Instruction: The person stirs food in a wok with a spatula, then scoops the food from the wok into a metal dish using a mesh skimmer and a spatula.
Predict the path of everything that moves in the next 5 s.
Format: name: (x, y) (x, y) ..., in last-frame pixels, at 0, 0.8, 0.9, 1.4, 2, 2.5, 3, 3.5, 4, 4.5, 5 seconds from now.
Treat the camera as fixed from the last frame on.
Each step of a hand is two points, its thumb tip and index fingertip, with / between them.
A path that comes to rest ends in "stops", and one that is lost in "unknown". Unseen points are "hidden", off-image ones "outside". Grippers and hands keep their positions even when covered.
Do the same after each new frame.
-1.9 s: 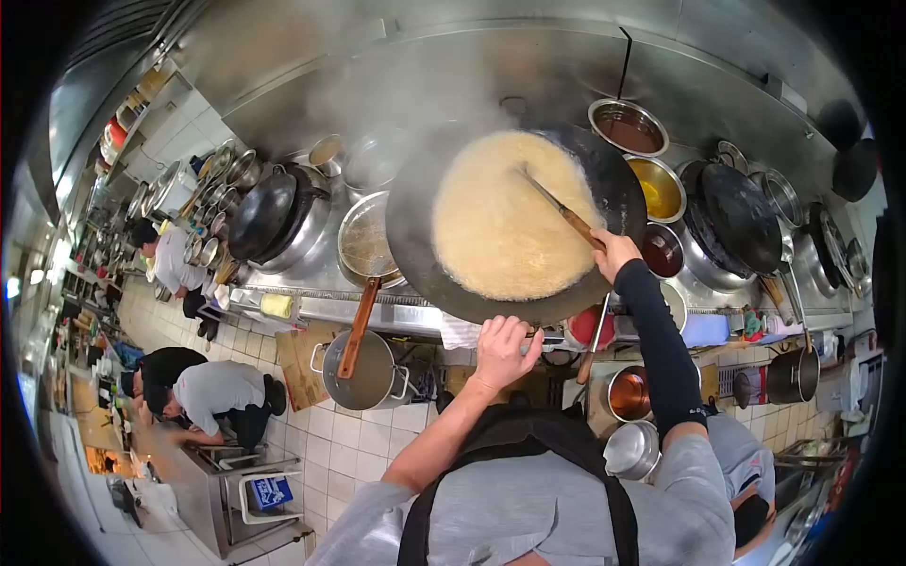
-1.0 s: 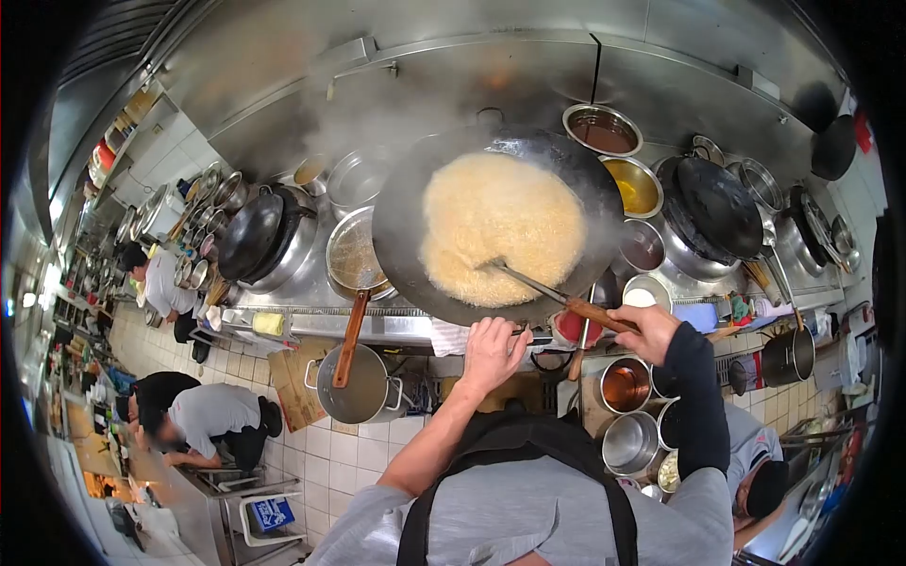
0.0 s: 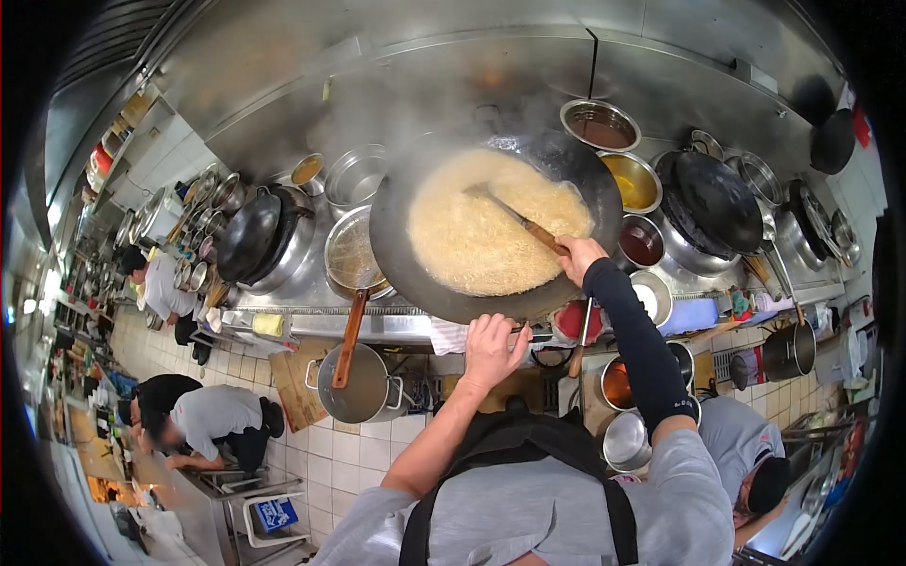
metal spatula with wooden handle: (521, 221) (537, 275) (541, 274) (554, 239) (598, 231) (588, 229) (543, 260) (520, 275) stops
left hand: (525, 330)/(513, 330) (525, 329)/(514, 328) (526, 328)/(514, 328) (524, 329)/(514, 328) (524, 328)/(514, 328) (525, 328)/(514, 328) (526, 329)/(514, 329) (516, 327)/(515, 326) (508, 340)/(502, 326) (365, 336)/(355, 328) (346, 338)/(351, 339)
right hand: (564, 258)/(561, 242) (606, 331)/(600, 315) (603, 332)/(599, 315) (613, 303)/(610, 287) (633, 297)/(634, 283) (621, 305)/(625, 287) (575, 321)/(582, 298) (563, 370)/(561, 376) (539, 365)/(546, 358) (534, 374)/(543, 364) (532, 380)/(543, 374)

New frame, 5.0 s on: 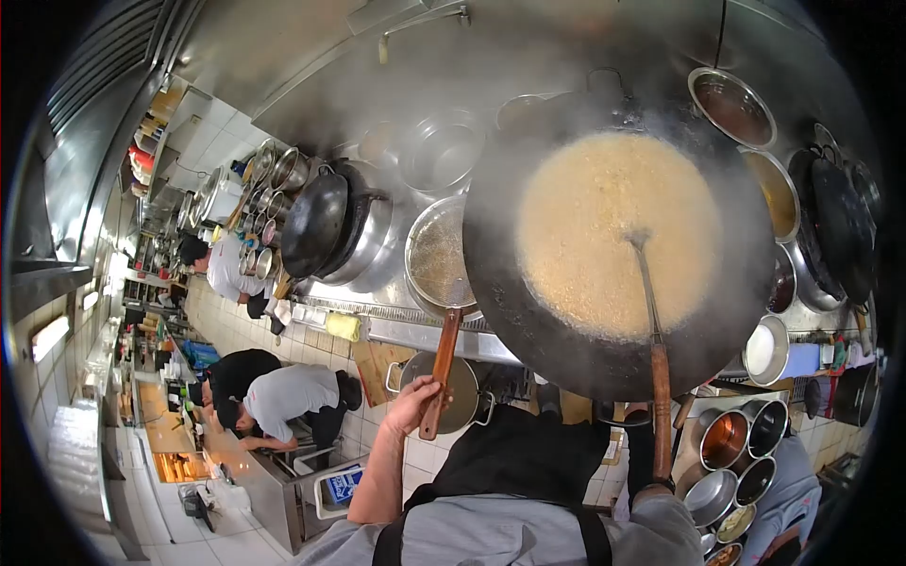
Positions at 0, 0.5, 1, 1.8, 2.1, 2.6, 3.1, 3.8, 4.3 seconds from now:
metal spatula with wooden handle: (657, 331) (657, 331) (657, 331) (657, 331) (657, 331) (656, 336) (627, 315) (531, 283) (503, 281)
mesh skimmer with wooden handle: (446, 269) (447, 269) (449, 269) (410, 270) (379, 191) (727, 160) (722, 142) (725, 163) (688, 233)
left hand: (435, 383)/(441, 378) (438, 376)/(450, 372) (435, 381)/(449, 376) (419, 393)/(422, 394) (433, 391)/(437, 375) (655, 435)/(652, 404) (651, 390)/(629, 346) (504, 406)/(500, 381) (484, 374)/(481, 355)
right hand: (630, 404)/(642, 397) (574, 415)/(584, 408) (631, 390)/(643, 383) (527, 432)/(524, 419) (436, 442)/(431, 423) (708, 381)/(710, 383) (767, 287)/(779, 260) (765, 301)/(780, 259) (704, 346)/(706, 330)

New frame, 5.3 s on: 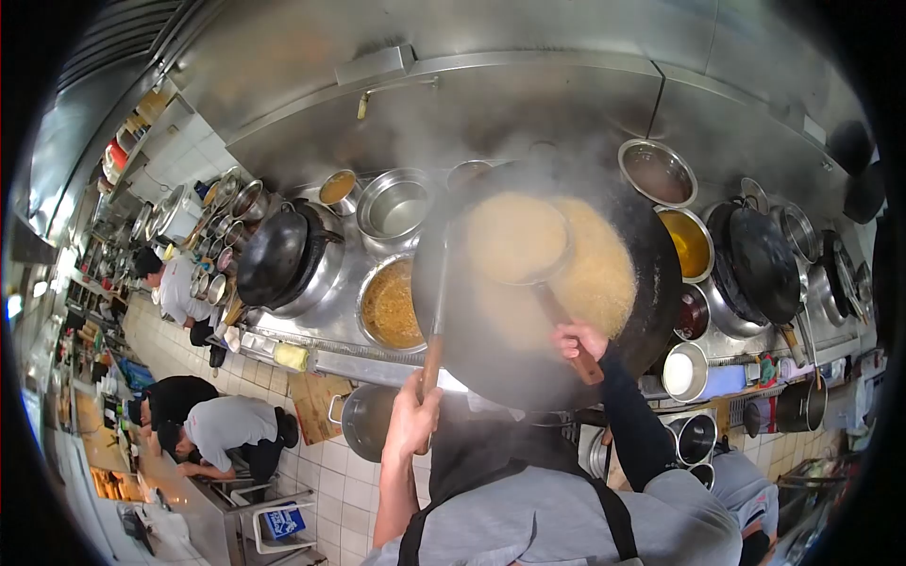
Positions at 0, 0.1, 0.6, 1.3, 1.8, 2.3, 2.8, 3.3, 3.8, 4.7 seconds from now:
metal spatula with wooden handle: (439, 318) (438, 323) (453, 347) (477, 350) (470, 350) stops
mesh skimmer with wooden handle: (521, 250) (523, 250) (560, 225) (554, 229) (570, 240) (576, 235) (572, 235) (578, 254) (581, 260) (590, 265)
left hand: (438, 391)/(427, 373) (439, 396)/(432, 379) (451, 414)/(450, 406) (471, 417)/(471, 408) (461, 413)/(462, 409) (463, 410)/(464, 408) (462, 413)/(464, 410) (461, 418)/(464, 408) (465, 414)/(466, 407) (466, 423)/(466, 418)
right hand: (561, 324)/(558, 323) (565, 321)/(560, 320) (572, 297)/(573, 303) (558, 292)/(561, 304) (572, 312)/(572, 324) (587, 316)/(590, 330) (578, 315)/(576, 322) (592, 342)/(590, 348) (605, 354)/(605, 364) (599, 354)/(596, 359)

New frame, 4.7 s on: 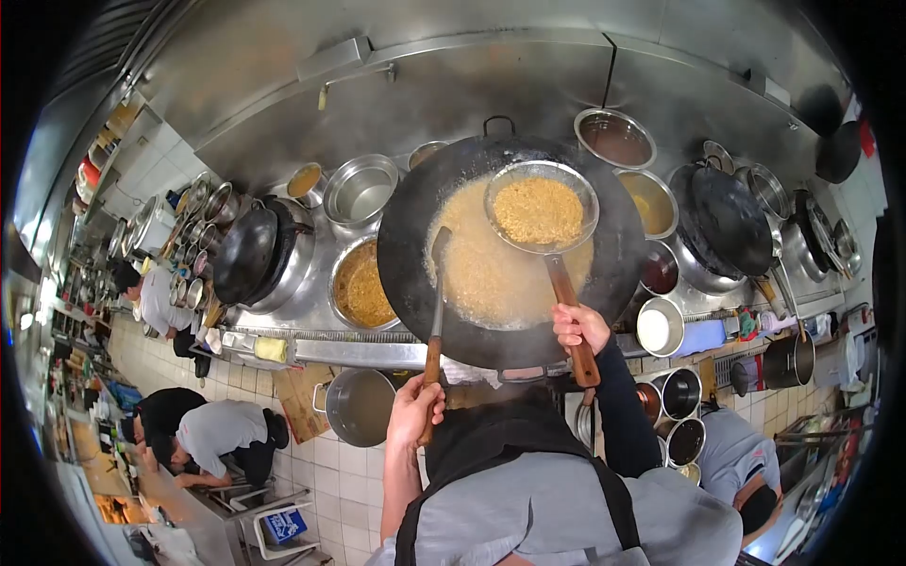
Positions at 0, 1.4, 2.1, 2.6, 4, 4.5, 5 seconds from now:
metal spatula with wooden handle: (437, 323) (438, 322) (441, 323) (444, 320) (405, 322) (360, 311) (291, 334)
mesh skimmer with wooden handle: (544, 219) (560, 254) (556, 262) (562, 258) (529, 215) (465, 245) (329, 267)
left hand: (438, 385)/(438, 381) (436, 390)/(434, 377) (437, 391)/(435, 377) (438, 391)/(437, 380) (408, 400)/(406, 381) (363, 387)/(360, 365) (308, 389)/(307, 376)
right hand: (563, 305)/(561, 311) (585, 360)/(579, 362) (582, 379)/(576, 377) (582, 378)/(576, 377) (551, 337)/(549, 335) (498, 356)/(493, 358) (374, 366)/(376, 364)

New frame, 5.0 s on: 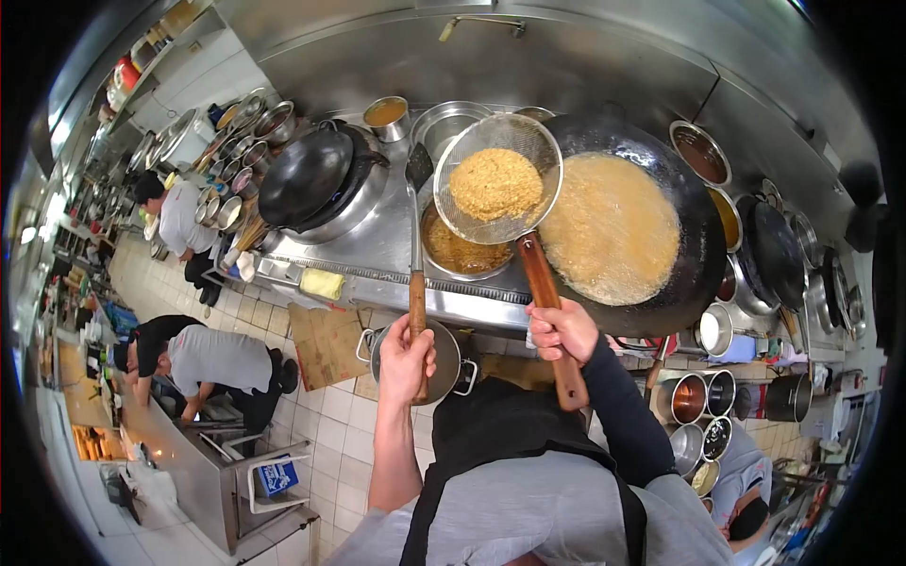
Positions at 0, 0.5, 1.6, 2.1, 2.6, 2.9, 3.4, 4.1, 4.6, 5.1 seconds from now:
metal spatula with wooden handle: (416, 262) (426, 271) (423, 287) (425, 275) (432, 269) (451, 263) (459, 253) (460, 258) stops
mesh skimmer with wooden handle: (503, 192) (466, 201) (451, 187) (633, 168) (679, 215) (648, 221) (608, 208) (614, 180) (640, 177) (639, 191)
left hand: (431, 332)/(423, 316) (440, 332)/(435, 321) (434, 341)/(426, 331) (430, 328)/(421, 317) (444, 339)/(429, 326) (473, 332)/(455, 322) (485, 324)/(468, 314) (487, 331)/(470, 319) (494, 335)/(477, 324) (491, 324)/(474, 314)
right hand: (536, 311)/(533, 310) (505, 308)/(512, 303) (481, 302)/(492, 291) (659, 284)/(666, 274) (697, 290)/(697, 284) (674, 294)/(671, 289) (635, 283)/(638, 283) (620, 243)/(621, 249) (642, 241)/(645, 250) (641, 265)/(642, 272)

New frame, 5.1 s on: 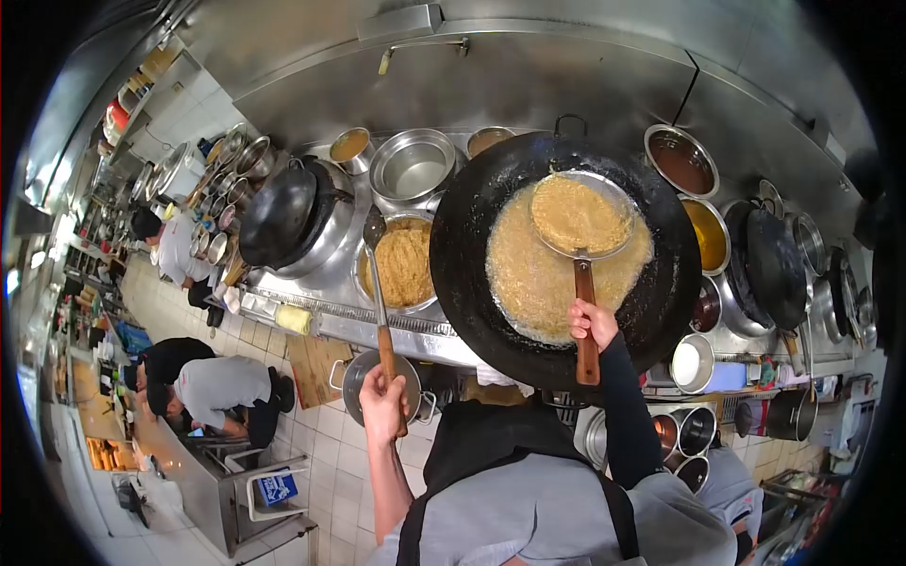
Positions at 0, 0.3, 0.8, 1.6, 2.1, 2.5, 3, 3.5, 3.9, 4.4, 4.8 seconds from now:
mesh skimmer with wooden handle: (582, 225) (567, 226) (567, 230) (591, 221) (603, 229) (607, 232) (593, 229) (606, 228) (603, 211) (619, 209) (630, 192)
left hand: (402, 379)/(390, 367) (394, 377)/(384, 364) (393, 383)/(384, 371) (401, 387)/(391, 375) (396, 393)/(386, 380) (398, 392)/(386, 379) (405, 388)/(396, 376) (408, 391)/(397, 379) (415, 392)/(405, 380) stops
right hand: (583, 309)/(584, 317) (580, 310)/(580, 323) (576, 316)/(576, 326) (588, 306)/(588, 317) (614, 318)/(610, 324) (602, 315)/(602, 322) (612, 323)/(609, 328) (606, 316)/(607, 324) (605, 318)/(607, 319) (617, 322)/(619, 322) (628, 333)/(630, 327)

